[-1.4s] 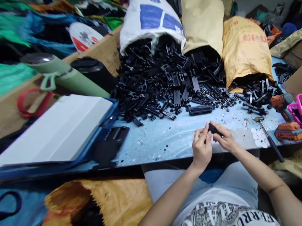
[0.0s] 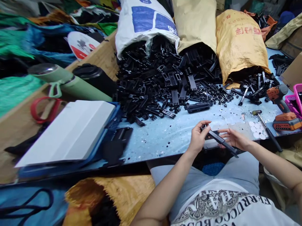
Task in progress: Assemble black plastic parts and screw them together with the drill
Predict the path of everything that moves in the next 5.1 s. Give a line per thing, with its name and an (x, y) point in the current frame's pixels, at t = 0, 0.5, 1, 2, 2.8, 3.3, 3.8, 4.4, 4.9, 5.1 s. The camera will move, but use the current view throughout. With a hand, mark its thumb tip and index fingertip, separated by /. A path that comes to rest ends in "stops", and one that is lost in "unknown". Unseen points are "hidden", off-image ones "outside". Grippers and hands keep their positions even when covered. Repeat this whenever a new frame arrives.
black plastic folding stand body: (212, 134) (210, 134) (209, 136) (210, 134) (211, 135) (218, 172) (210, 131) (197, 117) stops
narrow black plastic strip: (228, 147) (228, 139) (225, 135) (230, 134) (228, 134) (237, 175) hidden hidden hidden hidden
flat black plastic plate: hidden hidden hidden hidden hidden hidden hidden (189, 81) (204, 111) (218, 137)
left hand: (212, 127)/(212, 124) (221, 138)/(219, 130) (219, 139)/(216, 132) (189, 133)/(192, 130) (205, 142)/(207, 132) (206, 157)/(210, 163) (213, 137)/(209, 124) (169, 94)/(164, 92) (178, 81)/(177, 79) (183, 92)/(179, 88)
right hand: (228, 132)/(217, 137) (227, 142)/(230, 139) (225, 136)/(227, 134) (225, 122)/(223, 121) (225, 137)/(224, 124) (241, 164)/(239, 159) (205, 111)/(204, 105) (191, 86)/(194, 80) (209, 119)/(205, 110) (226, 130)/(218, 128)

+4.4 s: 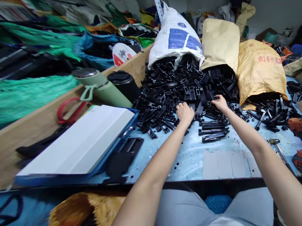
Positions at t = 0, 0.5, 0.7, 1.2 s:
flat black plastic plate: (211, 97) (226, 132) (237, 164) (237, 150)
left hand: (192, 107)/(187, 105) (202, 96)/(200, 94) (208, 109)/(204, 104) unknown
right hand: (213, 102)/(216, 96) (231, 142)/(227, 131) (246, 156)/(237, 153) (239, 147)/(234, 138)

